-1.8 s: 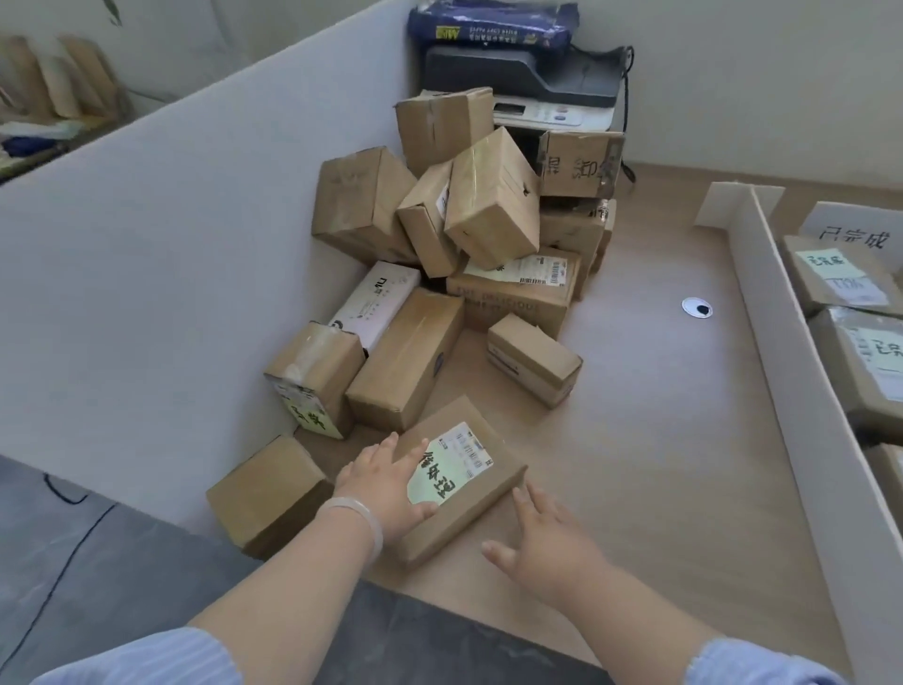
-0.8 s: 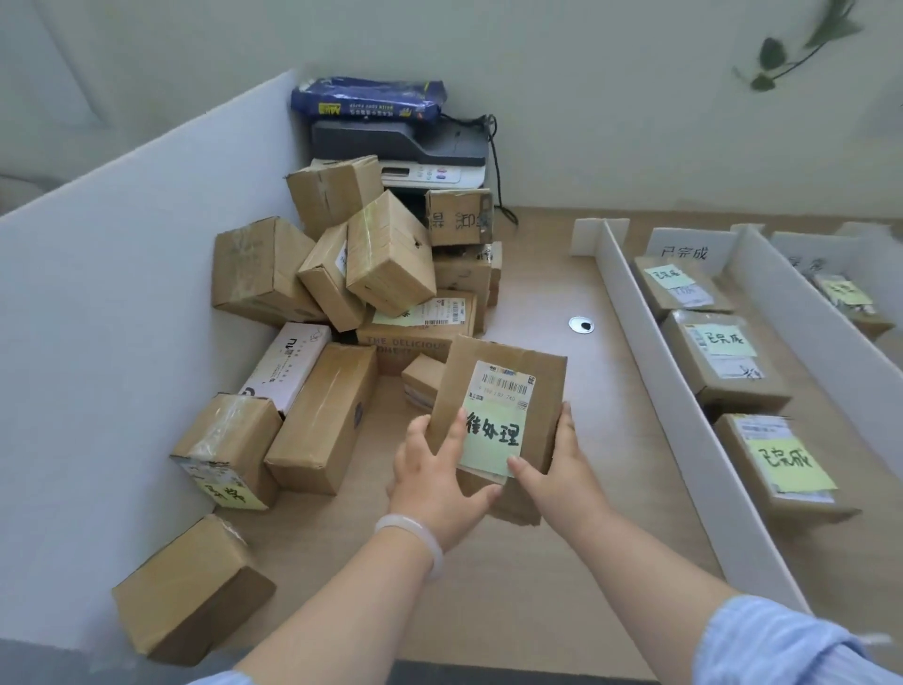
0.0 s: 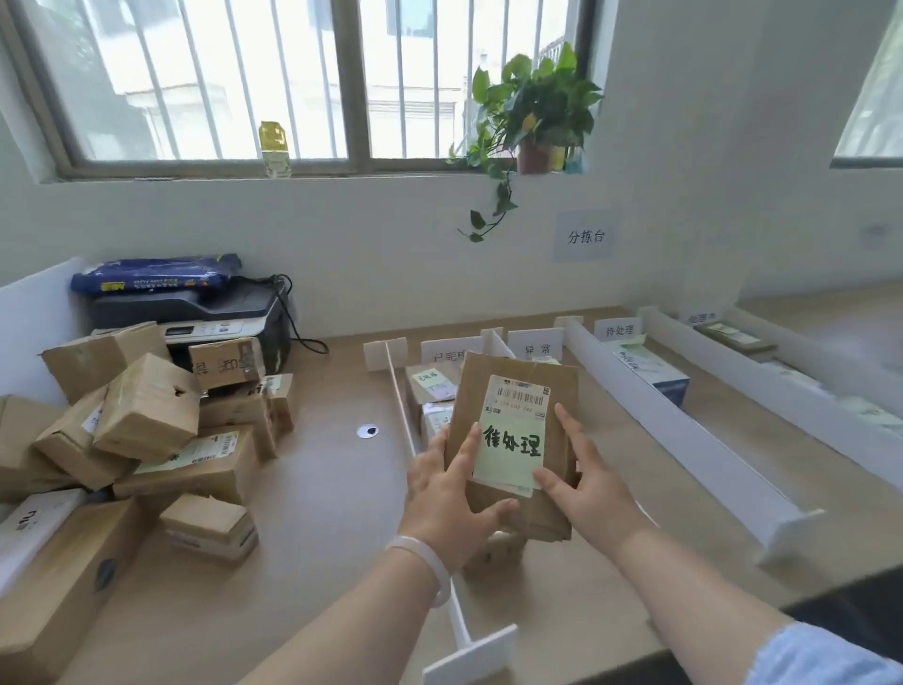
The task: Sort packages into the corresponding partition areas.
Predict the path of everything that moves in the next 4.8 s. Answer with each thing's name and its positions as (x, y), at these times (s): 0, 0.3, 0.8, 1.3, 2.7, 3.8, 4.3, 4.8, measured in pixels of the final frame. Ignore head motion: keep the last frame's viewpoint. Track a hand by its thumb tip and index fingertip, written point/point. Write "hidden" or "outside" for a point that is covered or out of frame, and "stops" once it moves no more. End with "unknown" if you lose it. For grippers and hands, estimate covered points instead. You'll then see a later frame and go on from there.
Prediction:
flat cardboard box with green 待处理 note: (514, 443) (680, 454) (726, 417) (770, 391) (745, 394) (714, 418) (774, 394) hidden
left hand: (528, 494)/(484, 416) (686, 505)/(630, 424) (733, 456)/(685, 388) (777, 427)/(730, 369) (764, 410)/(715, 387) (729, 432)/(686, 404) (712, 385)/(679, 340) (659, 542)/(599, 468)
right hand: (548, 469)/(570, 402) (703, 477)/(725, 410) (749, 438)/(773, 383) (789, 410)/(816, 364) (757, 401)/(746, 377) (723, 418)/(708, 397) (724, 372)/(693, 334) (678, 517)/(612, 439)

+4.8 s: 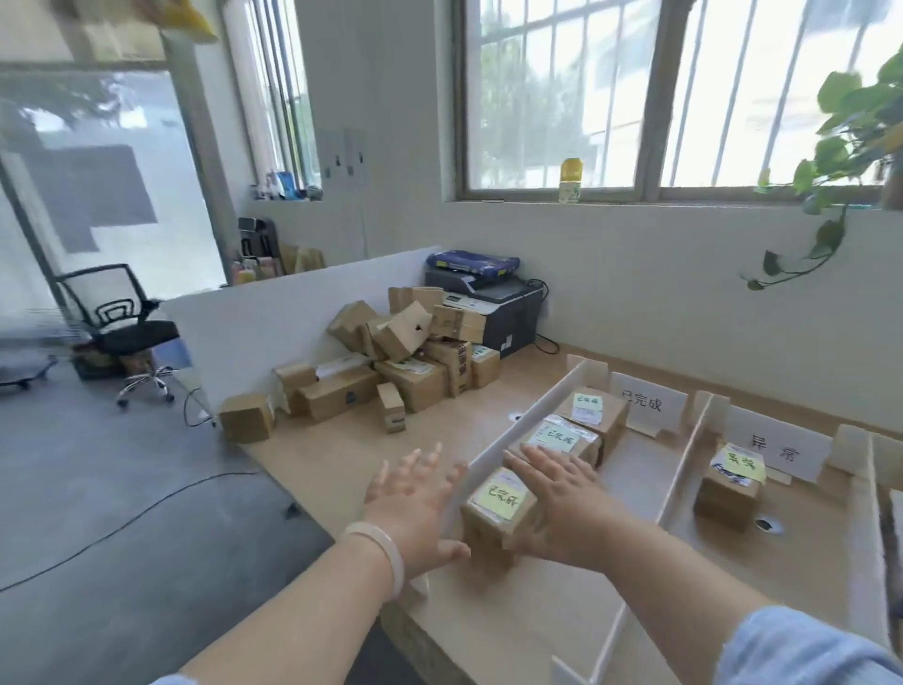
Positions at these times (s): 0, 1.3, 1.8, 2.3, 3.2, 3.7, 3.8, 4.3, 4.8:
small cardboard box with green 已完成 note: (246, 417) (246, 417) (246, 417) (254, 411) (268, 412) (281, 410) (284, 410) (308, 405) (320, 403)
left hand: (463, 533)/(456, 444) (253, 414)/(244, 379) (230, 401)/(227, 377) (247, 396)/(243, 382) (253, 400)/(260, 385) (269, 380)/(275, 381) (275, 382)/(285, 380) (292, 388)/(300, 371) (298, 378)/(310, 368)
right hand: (488, 531)/(492, 440) (258, 413)/(264, 373) (238, 400)/(252, 378) (256, 393)/(269, 381) (272, 390)/(284, 392) (286, 392)/(288, 389) (289, 391)/(290, 387) (316, 388)/(331, 387) (322, 392)/(343, 392)

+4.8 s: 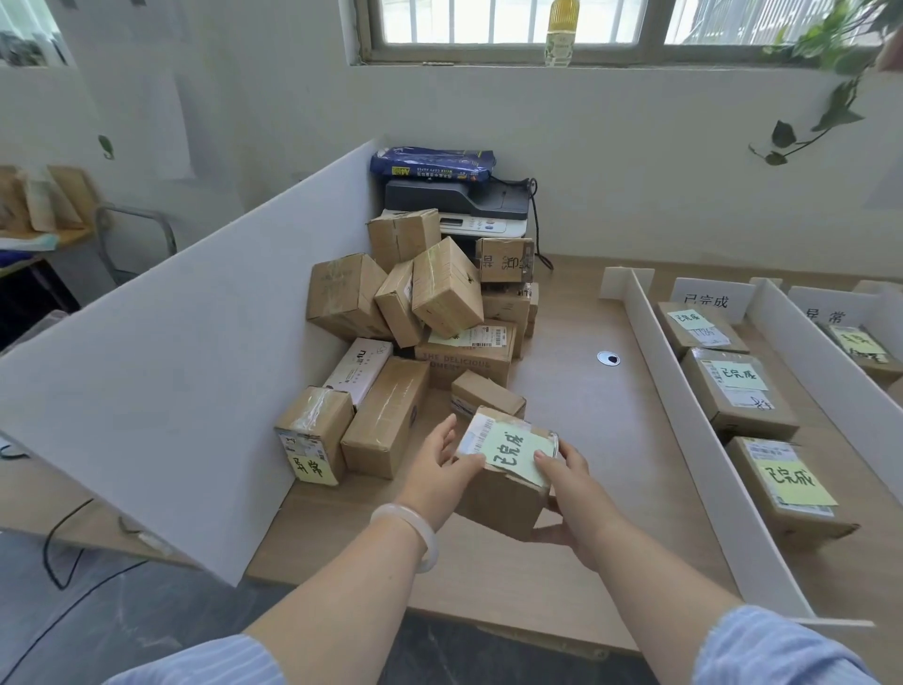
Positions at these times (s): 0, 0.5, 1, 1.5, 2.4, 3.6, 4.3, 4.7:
small cardboard box with green 已完成 note: (505, 470) (505, 444) (515, 439) (576, 454) outside outside (898, 471) (898, 475)
left hand: (480, 451)/(451, 416) (494, 443)/(441, 404) (517, 445)/(462, 379) (565, 471)/(541, 394) outside outside/(900, 409) (898, 484)/(838, 429) (885, 496)/(828, 443)
right hand: (536, 456)/(549, 438) (543, 438)/(559, 436) (542, 442)/(551, 432) (598, 467)/(631, 428) outside outside outside outside

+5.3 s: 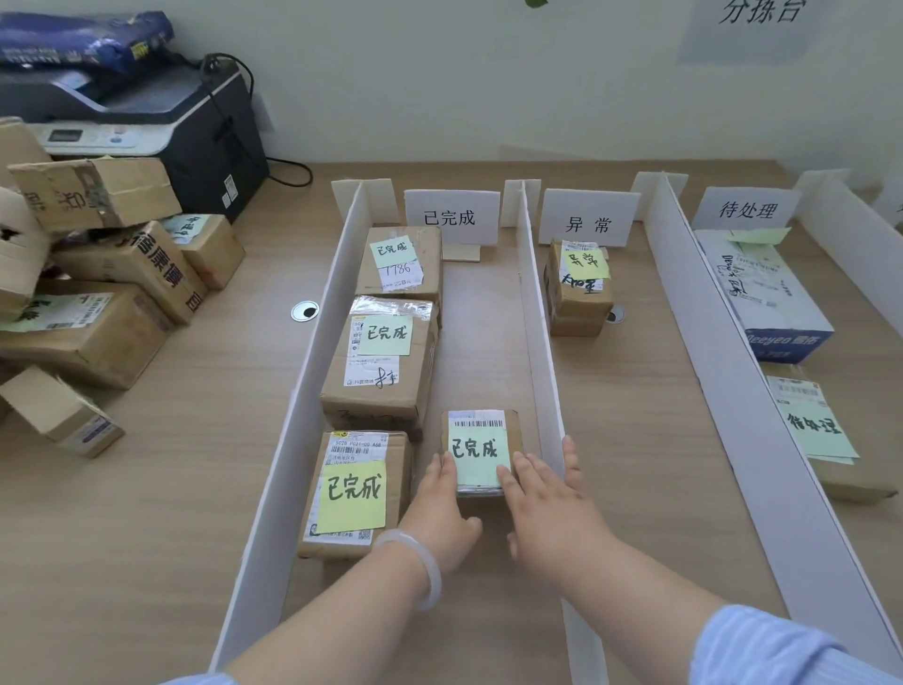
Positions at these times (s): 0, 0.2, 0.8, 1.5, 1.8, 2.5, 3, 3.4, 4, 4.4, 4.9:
small cardboard box with green 已完成 note: (480, 452) (481, 420) (478, 351) (483, 327) (485, 298) (481, 272) (467, 279) stops
left hand: (478, 509)/(442, 442) (476, 471)/(445, 408) (479, 385)/(450, 343) (479, 342)/(461, 331) (478, 313)/(470, 306) (470, 301)/(470, 274) (409, 303)/(393, 226) (116, 331)/(37, 173) outside outside outside
right hand: (510, 510)/(503, 443) (505, 469)/(499, 409) (491, 392)/(496, 341) (482, 366)/(502, 331) (480, 327)/(503, 299) (475, 301)/(495, 273) (426, 298)/(438, 214) (137, 310)/(118, 127) outside outside outside

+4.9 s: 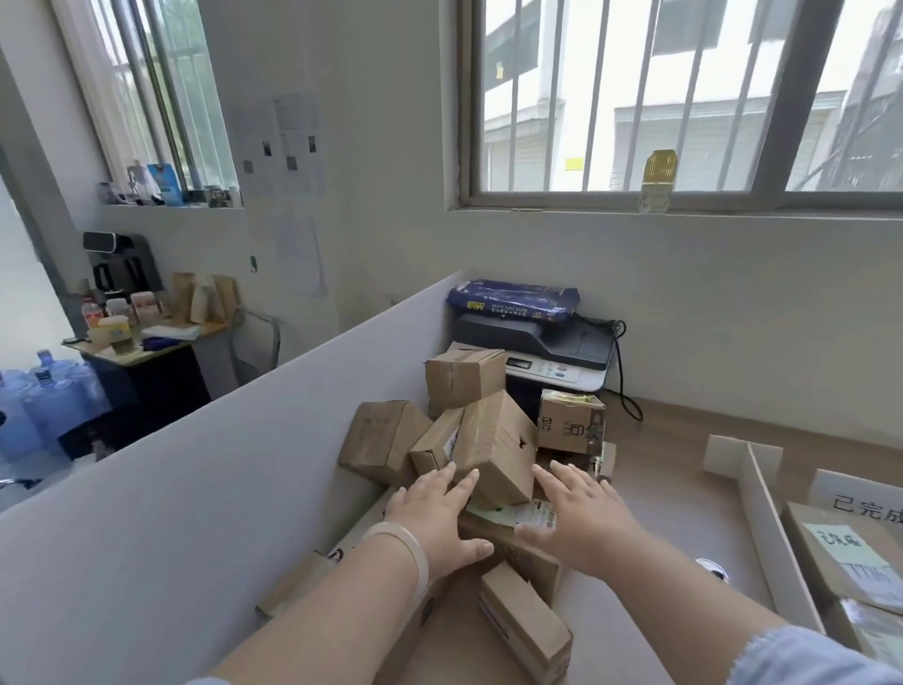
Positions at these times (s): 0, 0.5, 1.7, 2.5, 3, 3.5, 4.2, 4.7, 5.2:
torn cardboard box with yellow 已完成 note: (495, 448) (495, 441) (501, 488) (536, 505) (574, 508) (563, 502) (653, 531) (852, 639) outside
left hand: (491, 529)/(476, 458) (501, 445)/(484, 412) (506, 497)/(493, 446) (567, 531)/(523, 461) (551, 518)/(552, 466) (585, 527)/(535, 468) (641, 533)/(628, 474) (838, 657)/(803, 554) outside
right hand: (515, 515)/(536, 453) (523, 462)/(545, 442) (511, 497)/(536, 482) (582, 534)/(575, 497) (576, 541)/(596, 516) (585, 530)/(580, 501) (682, 568)/(725, 536) outside outside

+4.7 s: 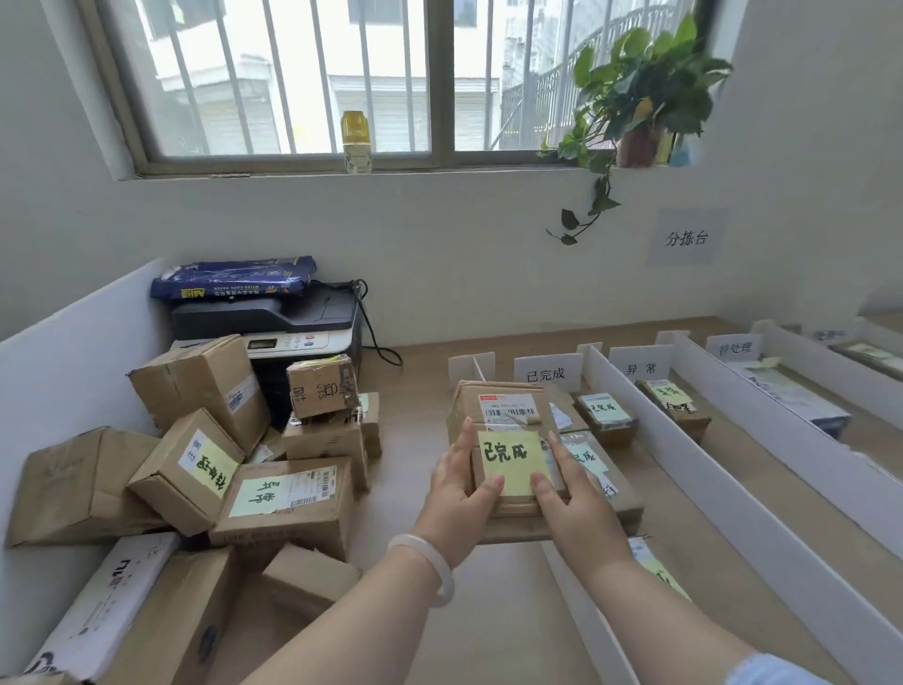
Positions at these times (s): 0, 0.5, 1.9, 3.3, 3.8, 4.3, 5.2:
torn cardboard box with yellow 已完成 note: (505, 458) (622, 519) (675, 446) (660, 451) hidden hidden hidden
slim cardboard box with yellow 待处理 note: (188, 470) (188, 470) (188, 470) (188, 470) (188, 470) (201, 467) (264, 476)
left hand: (500, 474)/(472, 415) (620, 529)/(588, 462) (680, 471)/(630, 434) (407, 543)/(353, 487) (213, 504)/(175, 461) (197, 457)/(177, 422) (226, 487)/(208, 462)
right hand: (536, 469)/(549, 428) (668, 534)/(674, 488) (683, 463)/(675, 437) (457, 520)/(442, 446) (274, 514)/(280, 449) (218, 495)/(228, 449) (269, 476)/(289, 452)

